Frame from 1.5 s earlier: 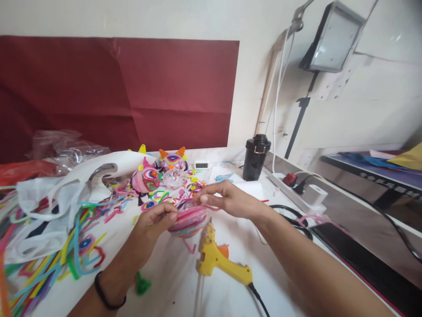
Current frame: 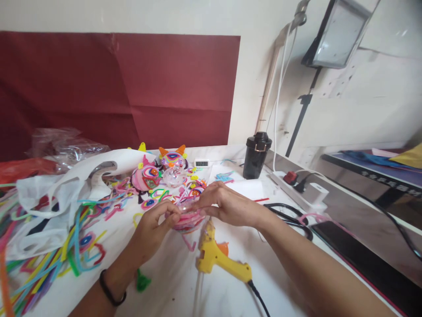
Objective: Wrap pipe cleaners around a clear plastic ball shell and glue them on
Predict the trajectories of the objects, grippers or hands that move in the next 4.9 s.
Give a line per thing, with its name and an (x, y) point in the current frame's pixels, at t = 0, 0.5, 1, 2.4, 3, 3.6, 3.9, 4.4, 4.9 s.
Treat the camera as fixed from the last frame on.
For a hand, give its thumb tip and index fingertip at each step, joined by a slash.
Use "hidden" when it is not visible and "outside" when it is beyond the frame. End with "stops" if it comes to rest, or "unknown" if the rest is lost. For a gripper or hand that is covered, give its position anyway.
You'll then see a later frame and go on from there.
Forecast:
clear ball shell wrapped in pipe cleaners: (189, 218) (188, 215) (185, 217) (181, 202) (186, 202) (184, 203) (186, 203) (184, 199) (185, 197)
yellow hot glue gun: (216, 255) (216, 255) (216, 255) (216, 255) (216, 255) (208, 253) (209, 254) (219, 268) (220, 271)
left hand: (180, 213)/(179, 220) (185, 218)/(188, 216) (184, 219)/(189, 224) (178, 212)/(178, 214) (175, 205)/(176, 213) (171, 207)/(168, 212) (174, 206)/(171, 211) (178, 208)/(178, 207) (186, 216)/(189, 212)

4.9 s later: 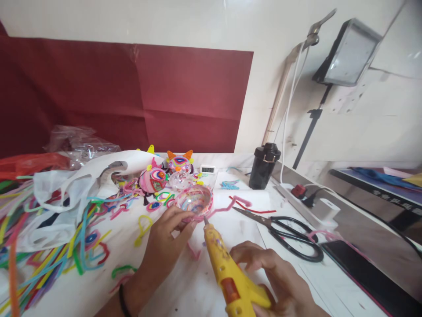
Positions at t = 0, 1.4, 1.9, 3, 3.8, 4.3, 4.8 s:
yellow hot glue gun: (233, 282) (232, 285) (232, 284) (233, 283) (237, 278) (240, 273) (239, 275)
right hand: (253, 312)/(248, 275) outside/(266, 292) (251, 314)/(269, 290) (254, 313)/(270, 288) (257, 302)/(276, 284) (255, 292)/(279, 281) (257, 297)/(276, 281)

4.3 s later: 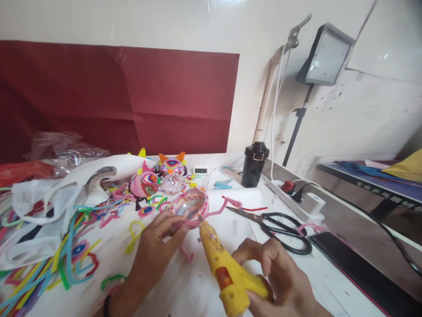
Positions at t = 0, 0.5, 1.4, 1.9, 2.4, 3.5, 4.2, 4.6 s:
clear ball shell wrapped in pipe cleaners: (191, 207) (192, 206) (194, 207) (192, 207) (194, 208) (191, 207) (182, 208) (183, 207)
yellow hot glue gun: (228, 273) (226, 275) (222, 279) (228, 270) (222, 279) (232, 265) (218, 295) (219, 300)
left hand: (185, 226)/(188, 225) (186, 225)/(189, 226) (189, 227)/(192, 228) (186, 227)/(188, 226) (188, 228)/(191, 229) (185, 226)/(186, 226) (177, 214)/(175, 217) (178, 217)/(178, 218)
right hand: (243, 291)/(266, 277) (245, 296)/(263, 278) (240, 308)/(262, 282) (248, 293)/(264, 275) (238, 307)/(260, 279) (252, 280)/(269, 269) outside/(231, 295) (219, 268)/(209, 261)

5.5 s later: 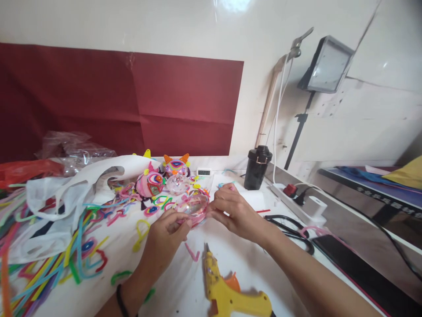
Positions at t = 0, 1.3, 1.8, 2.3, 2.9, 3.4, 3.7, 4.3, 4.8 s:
clear ball shell wrapped in pipe cleaners: (194, 210) (194, 218) (195, 220) (197, 222) (198, 221) (198, 222) (198, 223) (197, 219) (202, 218)
left hand: (190, 221)/(190, 224) (188, 223)/(184, 230) (190, 225)/(185, 231) (192, 228)/(193, 229) (197, 232)/(199, 230) (194, 230)/(196, 236) (193, 226)/(195, 234) (179, 212)/(179, 220) (180, 218)/(181, 217)
right hand: (208, 211)/(210, 216) (204, 218)/(201, 221) (202, 223)/(200, 224) (207, 227)/(207, 233) (205, 231)/(207, 235) (202, 234)/(208, 237) (201, 234)/(207, 238) (211, 226)/(211, 233) (212, 214)/(218, 218)

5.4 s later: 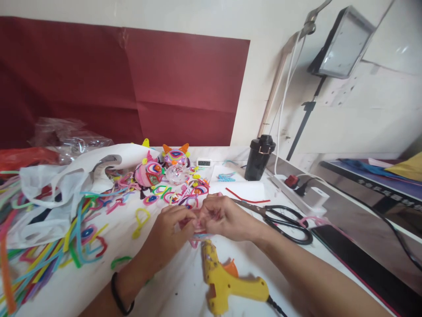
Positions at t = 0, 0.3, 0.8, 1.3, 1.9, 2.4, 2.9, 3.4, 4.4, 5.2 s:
clear ball shell wrapped in pipe cleaners: (199, 222) (198, 227) (194, 227) (193, 226) (192, 221) (193, 223) (195, 222) (197, 218) (190, 210) (194, 216)
left hand: (194, 220)/(195, 229) (193, 219)/(192, 230) (192, 216)/(189, 223) (189, 214)/(185, 223) (188, 214)/(185, 221) (189, 212)/(185, 219) (189, 210)/(183, 217) (186, 210)/(181, 216) (176, 205)/(173, 210) (182, 213)/(179, 220)
right hand: (205, 223)/(205, 229) (205, 222)/(201, 226) (206, 217)/(199, 212) (205, 210)/(200, 217) (207, 210)/(203, 214) (217, 194)/(212, 188) (215, 202)/(212, 211) (221, 195)/(216, 206) (232, 191)/(217, 198) (210, 204)/(206, 202)

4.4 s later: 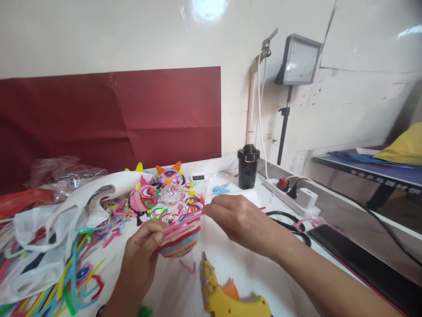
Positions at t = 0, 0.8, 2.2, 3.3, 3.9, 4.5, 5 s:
clear ball shell wrapped in pipe cleaners: (180, 235) (184, 241) (187, 243) (193, 248) (191, 246) (173, 223) (173, 220)
left hand: (166, 233)/(164, 237) (174, 239)/(171, 247) (176, 238)/(174, 246) (189, 239)/(190, 250) (187, 240)/(185, 249) (177, 237)/(180, 249) (170, 236)/(173, 244)
right hand: (217, 210)/(204, 219) (198, 227)/(195, 225) (194, 229)/(193, 230) (197, 233)/(191, 234) (198, 225)/(194, 229) (203, 262)/(182, 272) (231, 290)/(220, 271)

